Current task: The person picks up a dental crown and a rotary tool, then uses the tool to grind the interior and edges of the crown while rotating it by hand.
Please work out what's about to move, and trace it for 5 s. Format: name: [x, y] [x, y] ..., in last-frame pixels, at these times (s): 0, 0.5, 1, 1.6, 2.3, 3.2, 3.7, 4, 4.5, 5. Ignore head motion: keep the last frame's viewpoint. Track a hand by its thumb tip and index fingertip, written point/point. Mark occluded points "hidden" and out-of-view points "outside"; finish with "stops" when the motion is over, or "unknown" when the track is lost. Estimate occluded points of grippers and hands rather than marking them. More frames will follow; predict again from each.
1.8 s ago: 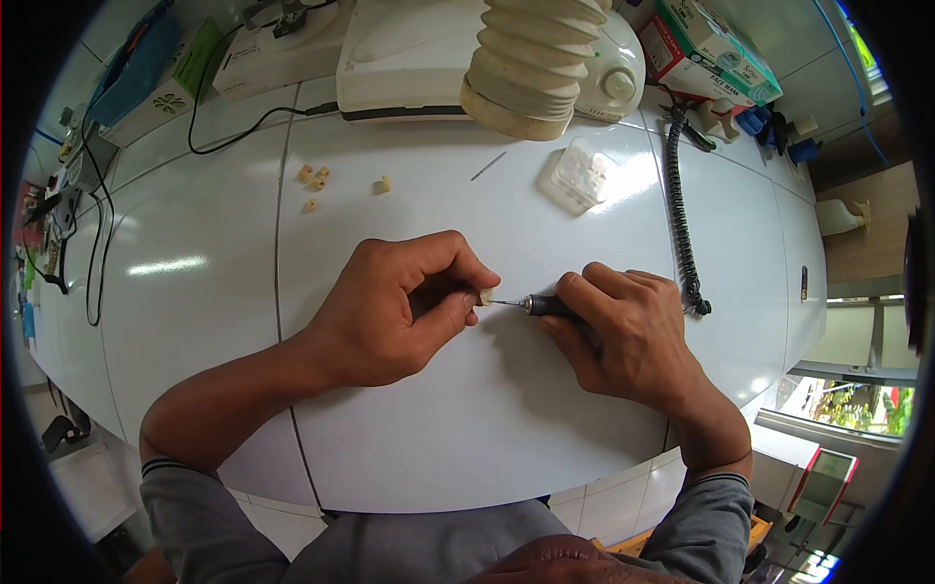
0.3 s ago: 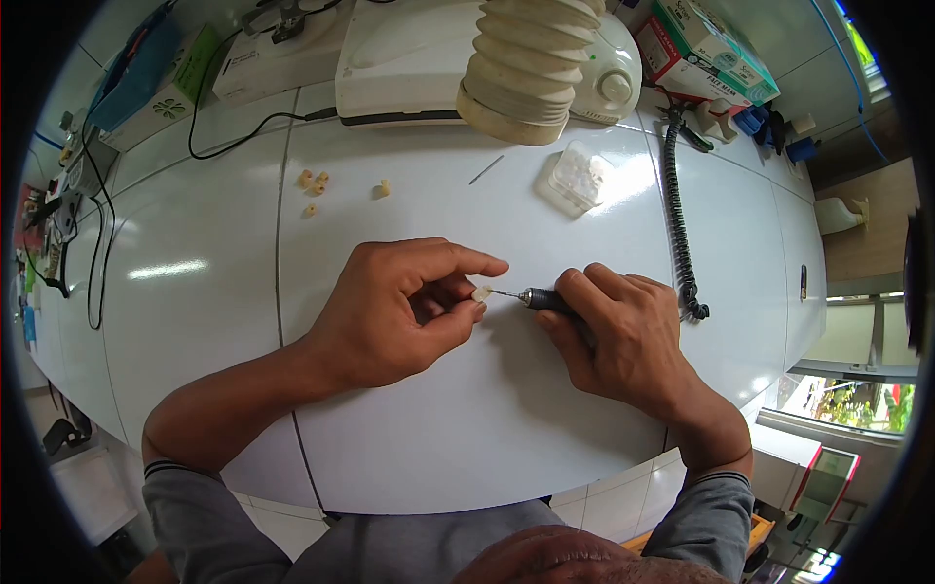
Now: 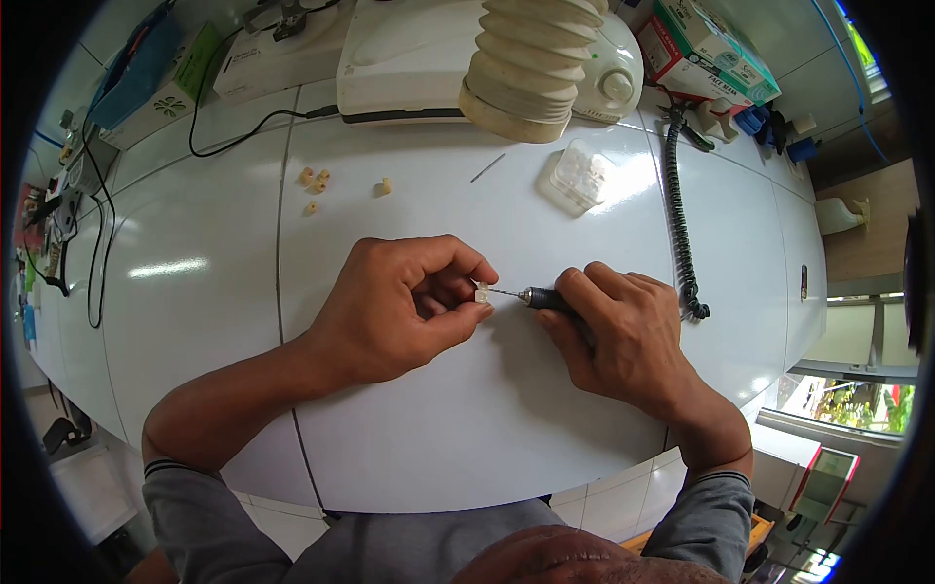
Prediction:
left hand: [480, 314]/[483, 286] [486, 318]/[483, 290] [483, 318]/[482, 291] [482, 316]/[483, 290] [482, 315]/[479, 287] [479, 314]/[477, 290] [481, 315]/[479, 291] [479, 311]/[477, 291] [478, 312]/[478, 290] [469, 294]/[477, 275]

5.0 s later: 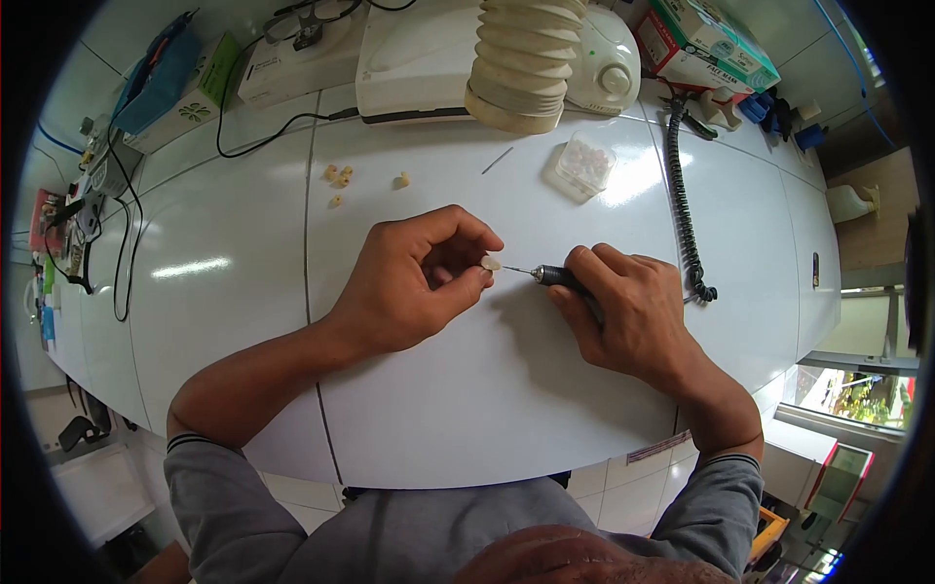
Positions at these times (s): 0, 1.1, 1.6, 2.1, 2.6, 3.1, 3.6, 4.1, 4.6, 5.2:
left hand: [481, 274]/[488, 256] [485, 278]/[475, 272] [484, 279]/[474, 273] [485, 283]/[475, 276] [486, 285]/[474, 278] [490, 290]/[469, 281] [493, 288]/[469, 283] [492, 289]/[473, 286] [493, 288]/[470, 287] [484, 287]/[472, 279]

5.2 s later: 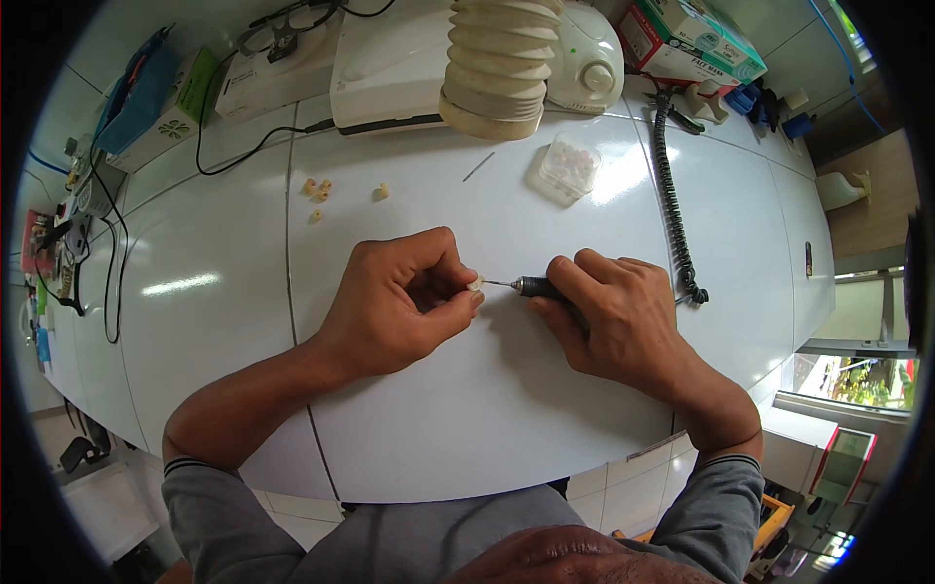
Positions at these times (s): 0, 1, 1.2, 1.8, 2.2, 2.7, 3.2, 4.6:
small ivory dental crown: [475, 285] [476, 283] [476, 282] [479, 285] [479, 288] [478, 292] [480, 293] [484, 311]
left hand: [468, 298]/[456, 291] [465, 298]/[460, 286] [462, 298]/[460, 285] [458, 293]/[468, 281] [460, 293]/[472, 286] [456, 295]/[471, 287] [452, 300]/[469, 290] [457, 318]/[473, 310]
right hand: [535, 300]/[564, 292] [537, 302]/[566, 294] [537, 302]/[566, 294] [536, 307]/[564, 296] [537, 309]/[561, 296] [537, 311]/[561, 296] [537, 313]/[561, 297] [542, 319]/[564, 302]

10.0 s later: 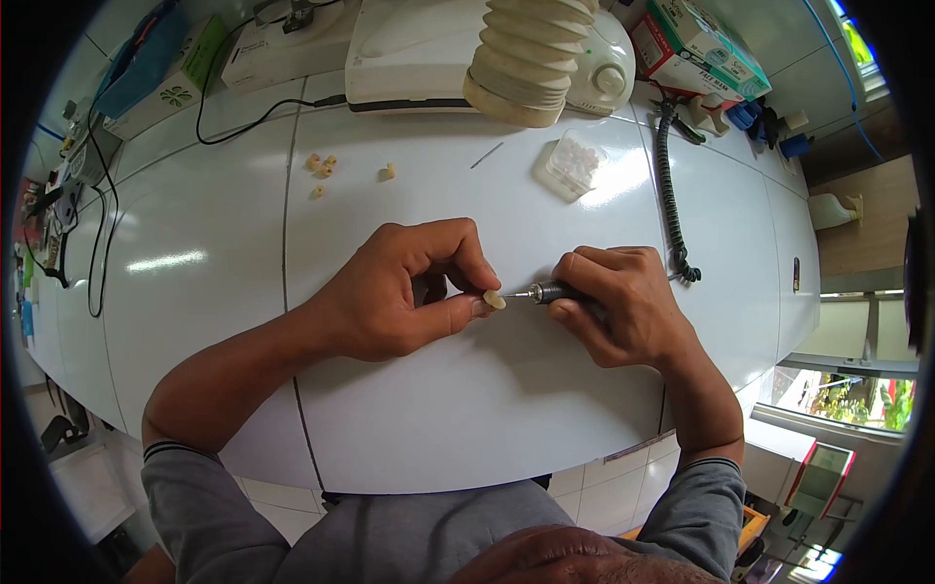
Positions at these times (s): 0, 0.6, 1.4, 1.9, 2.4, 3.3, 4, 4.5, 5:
small ivory dental crown: [494, 299] [494, 301] [484, 280] [477, 262] [476, 255] [479, 269] [473, 249] [469, 255] [473, 265]
black corded rotary tool: [571, 293] [567, 293] [561, 288] [572, 276] [569, 278] [563, 282] [564, 278] [557, 275] [552, 283]
left hand: [463, 312]/[474, 294] [466, 310]/[480, 295] [468, 292]/[471, 277] [460, 280]/[484, 258] [472, 275]/[482, 247] [481, 288]/[486, 264] [475, 264]/[482, 237] [471, 258]/[465, 239] [477, 280]/[468, 251]
right hand: [552, 307]/[574, 293] [545, 308]/[566, 293] [539, 298]/[566, 290] [550, 287]/[575, 285] [550, 290]/[576, 285] [543, 295]/[574, 288] [547, 291]/[574, 283] [551, 286]/[573, 280] [544, 295]/[561, 283]

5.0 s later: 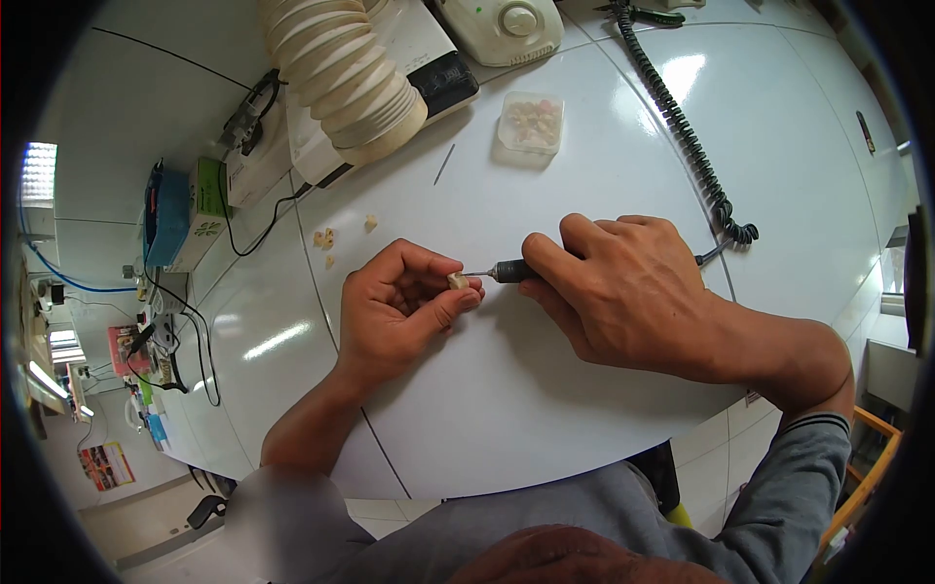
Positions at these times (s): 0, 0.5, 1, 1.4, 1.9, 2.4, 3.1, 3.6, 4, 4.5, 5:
left hand: [465, 293]/[448, 268] [470, 302]/[461, 282] [473, 305]/[468, 281] [472, 305]/[468, 281] [457, 286]/[456, 265] [451, 274]/[451, 263] [467, 290]/[460, 275] [469, 292]/[461, 277] [472, 297]/[468, 281] stops

